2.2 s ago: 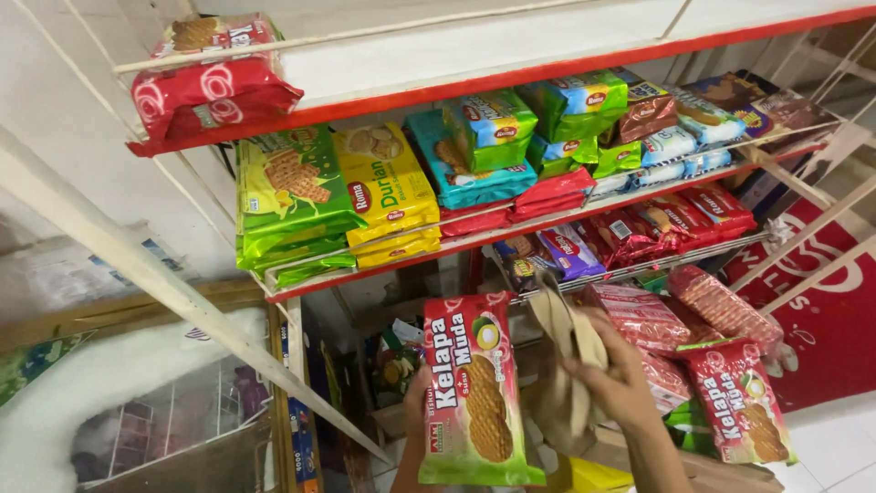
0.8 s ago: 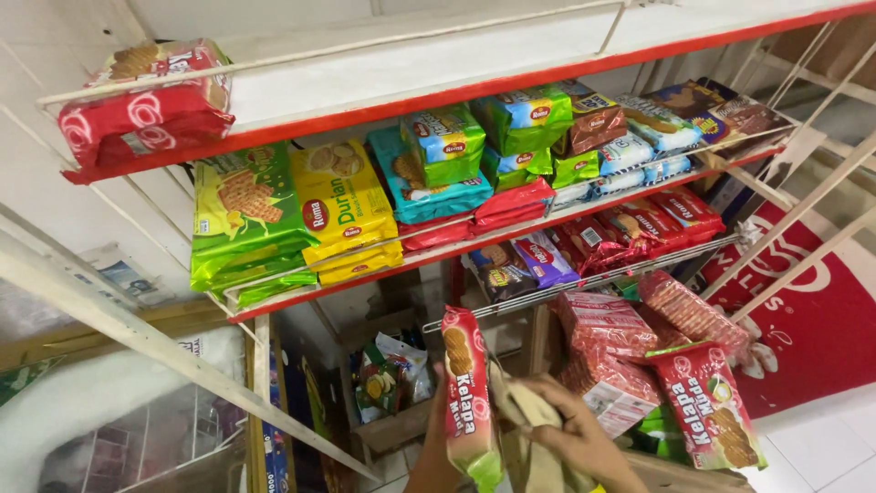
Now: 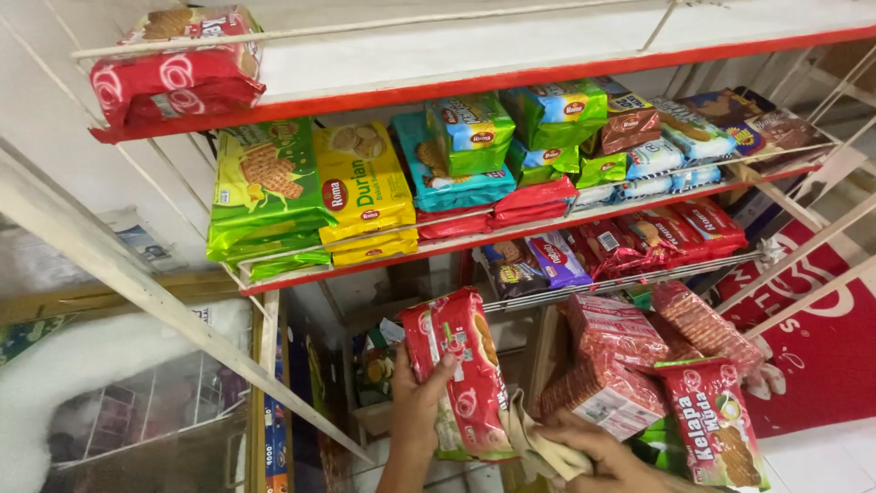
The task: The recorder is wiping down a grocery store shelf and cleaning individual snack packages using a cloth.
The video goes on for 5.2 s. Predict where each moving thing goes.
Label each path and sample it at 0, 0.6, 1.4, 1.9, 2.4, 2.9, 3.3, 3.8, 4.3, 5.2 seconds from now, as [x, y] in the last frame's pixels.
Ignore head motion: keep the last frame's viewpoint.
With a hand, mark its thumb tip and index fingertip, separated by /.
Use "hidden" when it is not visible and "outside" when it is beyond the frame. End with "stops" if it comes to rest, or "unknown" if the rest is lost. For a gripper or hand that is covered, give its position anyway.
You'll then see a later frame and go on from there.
beige cleaning cloth: [543, 445] [541, 422] [518, 352] [513, 435] [530, 414] [461, 408] [417, 255] [243, 137] [219, 134] [265, 167]
red and green Kelapa Muda biscuit pack: [461, 377] [468, 383] [480, 407] [446, 365] [488, 310] [407, 280] [82, 87] [41, 2] [34, 5] hidden
left hand: [447, 359]/[430, 336] [429, 382]/[447, 354] [436, 378]/[479, 381] [406, 349]/[435, 338] [504, 364]/[422, 291] [398, 409]/[336, 316] [153, 254]/[5, 135] [48, 19]/outside [11, 34]/outside outside
right hand: [560, 482]/[530, 439] [531, 420]/[526, 372] [541, 361]/[503, 325] [533, 471]/[502, 432] [510, 449]/[543, 380] [488, 353]/[482, 294] [428, 238]/[432, 135] [212, 59]/[179, 0] [178, 76]/[155, 31] [261, 113]/[247, 86]

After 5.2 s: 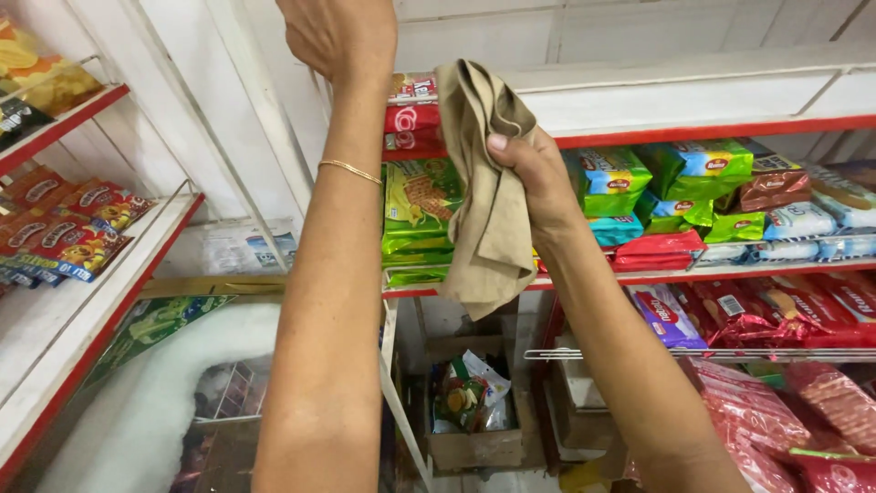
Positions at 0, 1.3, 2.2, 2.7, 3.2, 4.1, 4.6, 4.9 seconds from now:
beige cleaning cloth: [485, 185] [455, 171] [459, 165] [440, 169] [446, 174] [636, 431] [584, 403] [512, 290]
red and green Kelapa Muda biscuit pack: hidden [364, 79] [372, 73] [370, 67] [375, 78] [382, 78] [365, 80] [365, 80]
left hand: outside [351, 77]/[332, 76] [342, 95]/[329, 86] [337, 88]/[336, 89] [321, 109]/[328, 115] [443, 79]/[385, 63] [412, 180]/[413, 159] [395, 185]/[395, 145]
right hand: [497, 146]/[484, 128] [446, 119]/[437, 123] [453, 117]/[444, 108] [441, 124]/[431, 115] [440, 119]/[439, 98] [654, 421]/[628, 401] [581, 380]/[560, 349] [485, 264]/[478, 186]

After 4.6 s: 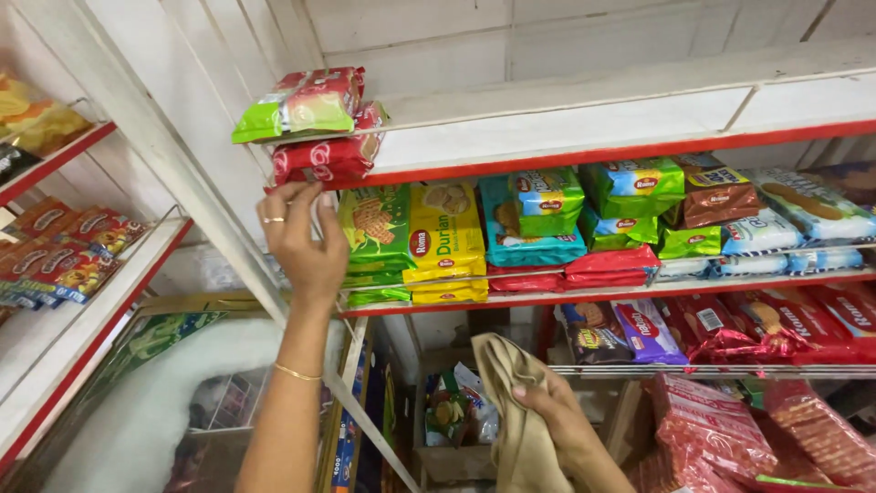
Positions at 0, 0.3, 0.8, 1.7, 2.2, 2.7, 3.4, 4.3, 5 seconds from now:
beige cleaning cloth: [520, 418] [411, 311] [358, 256] [329, 215] [332, 199] [475, 403] outside outside outside
red and green Kelapa Muda biscuit pack: [304, 105] [304, 105] [304, 105] [316, 100] [320, 96] [337, 94] stops
left hand: [323, 204]/[321, 184] [316, 207]/[308, 171] [304, 204]/[302, 171] [265, 182]/[257, 133] [256, 185]/[255, 133] [465, 410]/[459, 366] outside outside/[811, 473] outside
right hand: [516, 394]/[503, 362] [380, 286]/[379, 209] [338, 221]/[343, 162] [315, 208]/[312, 126] [319, 171]/[307, 129] [474, 382]/[495, 354] outside outside outside

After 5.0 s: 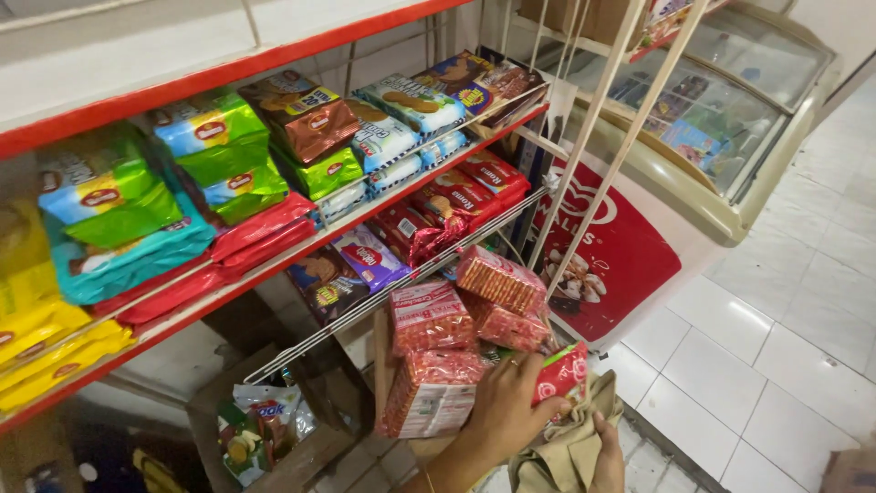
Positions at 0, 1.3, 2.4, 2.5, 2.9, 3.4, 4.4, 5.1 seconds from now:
beige cleaning cloth: [568, 445] outside outside outside outside outside outside outside
red and green Kelapa Muda biscuit pack: [558, 377] outside outside outside outside outside [171, 476] [185, 492]
left hand: [561, 402]/[541, 364] outside outside outside outside outside outside/[153, 468] outside
right hand: [595, 418]/[572, 403] outside outside outside outside outside/[151, 481] outside outside/[192, 459]

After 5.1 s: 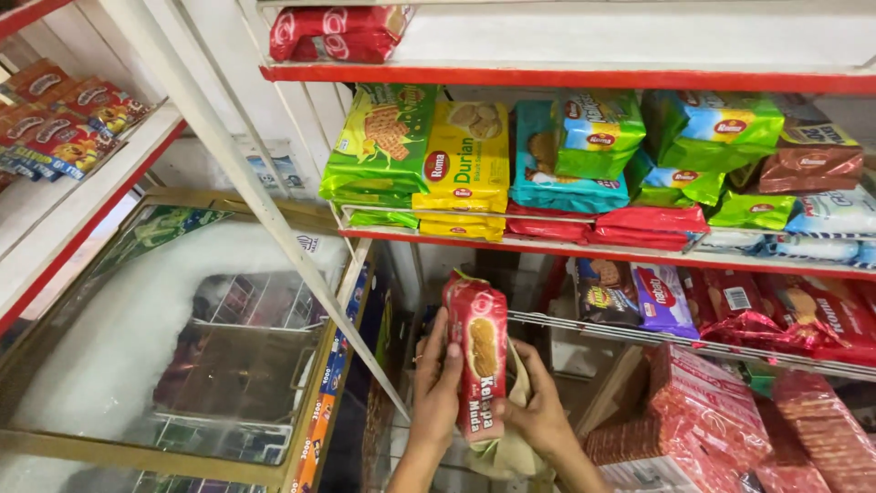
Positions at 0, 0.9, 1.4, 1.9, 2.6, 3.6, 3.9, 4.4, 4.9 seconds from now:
beige cleaning cloth: [509, 431] [528, 340] [549, 432] [542, 423] [540, 373] [488, 365] [543, 358] [533, 368] [468, 360]
red and green Kelapa Muda biscuit pack: [478, 359] [479, 379] [443, 353] [473, 365] [469, 383] [468, 411] [462, 409] [475, 421] [448, 419]
left hand: [458, 349]/[447, 314] [455, 378]/[464, 362] [425, 359]/[427, 342] [400, 381]/[450, 337] [427, 384]/[473, 375] [426, 410]/[460, 394] [423, 412]/[449, 394] [439, 410]/[468, 397] [418, 379]/[459, 371]
right hand: [487, 406]/[503, 344] [525, 343]/[524, 299] [556, 453]/[545, 416] [526, 434]/[533, 373] [539, 406]/[541, 355] [498, 398]/[480, 369] [535, 370]/[533, 334] [504, 347]/[486, 320] [475, 385]/[447, 347]

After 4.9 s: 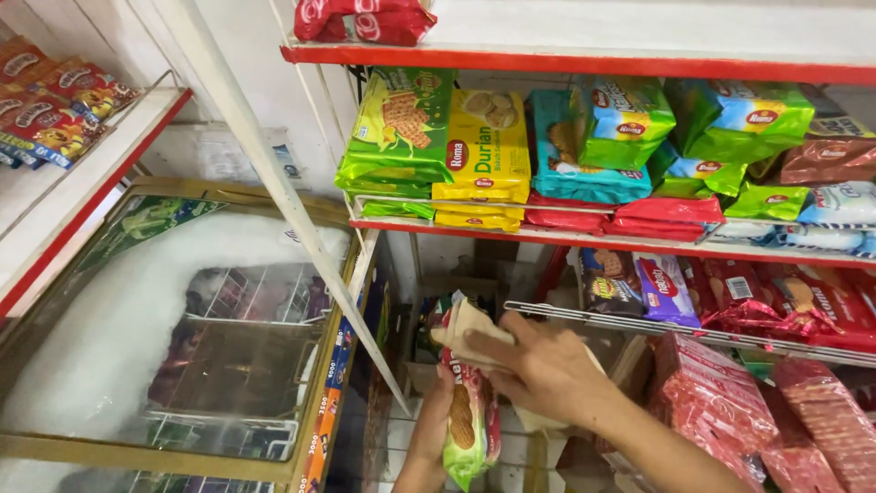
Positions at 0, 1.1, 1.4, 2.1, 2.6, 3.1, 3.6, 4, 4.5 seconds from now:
beige cleaning cloth: [493, 349] [490, 388] [513, 412] [556, 437] [586, 403] [608, 456] [601, 288] outside outside
red and green Kelapa Muda biscuit pack: [468, 408] [467, 339] [453, 342] [458, 347] [473, 369] [517, 350] [550, 54] outside outside
left hand: [438, 369]/[478, 360] [430, 335]/[465, 324] [412, 336]/[441, 322] [439, 374]/[451, 331] [432, 387]/[457, 349] [466, 381]/[505, 335] [551, 157]/[452, 5] outside outside
right hand: [500, 374]/[472, 337] [505, 429]/[490, 379] [528, 451]/[509, 405] [569, 476]/[536, 428] [597, 429]/[573, 385] [678, 460]/[597, 373] [611, 257]/[649, 143] outside outside

